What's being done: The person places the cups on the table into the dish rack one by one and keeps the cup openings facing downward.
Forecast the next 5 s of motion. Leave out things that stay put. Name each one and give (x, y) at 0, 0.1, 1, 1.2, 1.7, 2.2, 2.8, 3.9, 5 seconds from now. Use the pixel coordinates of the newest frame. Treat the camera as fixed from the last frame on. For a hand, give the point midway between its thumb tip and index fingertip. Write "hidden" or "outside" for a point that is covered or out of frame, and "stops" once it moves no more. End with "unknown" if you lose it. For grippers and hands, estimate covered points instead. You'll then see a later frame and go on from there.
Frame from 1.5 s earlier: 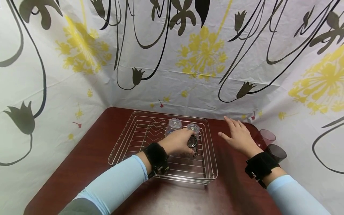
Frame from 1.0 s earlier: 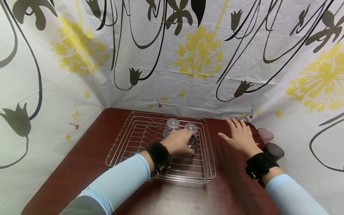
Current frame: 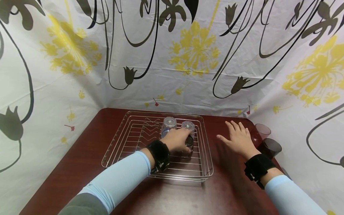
left hand: (193, 143) (193, 144) (191, 138) (185, 135) (172, 129) (159, 127) (157, 131) (159, 135) unknown

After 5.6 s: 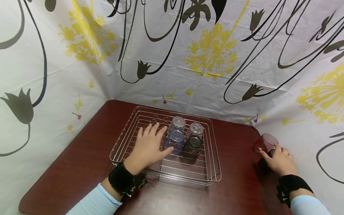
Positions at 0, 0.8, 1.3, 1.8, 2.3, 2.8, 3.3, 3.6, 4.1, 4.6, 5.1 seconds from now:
tall black cup: (269, 162) (270, 162) (275, 163) (269, 158) (260, 153) (250, 150) (245, 148) (242, 145) (236, 144) (225, 141) (216, 137)
right hand: (273, 149) (276, 152) (278, 150) (269, 146) (259, 141) (249, 137) (243, 134) (240, 131) (233, 127) (224, 124) (215, 121)

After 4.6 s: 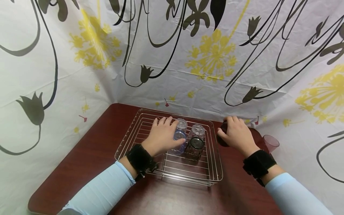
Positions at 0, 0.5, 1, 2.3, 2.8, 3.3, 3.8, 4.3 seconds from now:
tall black cup: (223, 134) (214, 131) (206, 131) (193, 133) (192, 132) (192, 132) (190, 130) (188, 129)
left hand: (184, 130) (188, 131) (189, 132) (193, 139) (192, 137) (190, 135) (188, 130) (189, 127)
right hand: (225, 125) (215, 121) (207, 120) (194, 123) (194, 123) (196, 124) (197, 128) (194, 132)

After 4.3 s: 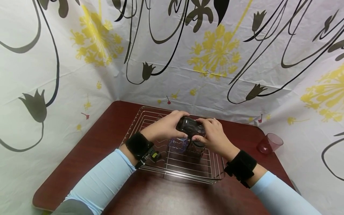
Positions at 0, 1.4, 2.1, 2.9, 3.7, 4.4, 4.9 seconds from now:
tall black cup: (190, 127) (168, 116) (151, 111) (152, 113) (153, 117) stops
left hand: (191, 125) (175, 112) (154, 106) (155, 110) (155, 114) stops
right hand: (196, 130) (213, 120) (251, 126) (261, 137) (261, 140) stops

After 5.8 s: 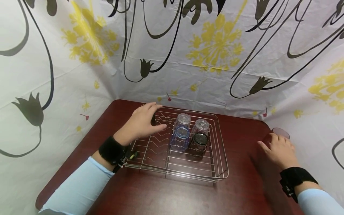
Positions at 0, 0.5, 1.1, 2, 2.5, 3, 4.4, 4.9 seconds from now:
translucent pink cup: (277, 136) (277, 136) (277, 136) (277, 136) (277, 136) (277, 136) (266, 136) (259, 130)
left hand: (165, 115) (168, 131) (170, 141) unknown
right hand: (268, 138) (270, 138) (272, 134) (274, 132) (273, 131) (273, 131) (268, 130) (259, 123)

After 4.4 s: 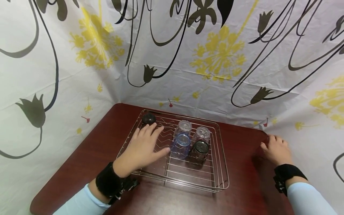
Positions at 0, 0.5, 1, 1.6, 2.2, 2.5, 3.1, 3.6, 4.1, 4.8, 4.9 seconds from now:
translucent pink cup: (268, 146) (260, 139) (253, 134) (244, 131) (229, 128) (222, 129) (207, 135) (194, 138) (183, 141) (176, 144) (176, 144)
left hand: (167, 139) (165, 130) (168, 127) unknown
right hand: (268, 140) (260, 132) (253, 127) (244, 124) (228, 123) (221, 123) (206, 128) (194, 133) (185, 135) (177, 140) (176, 141)

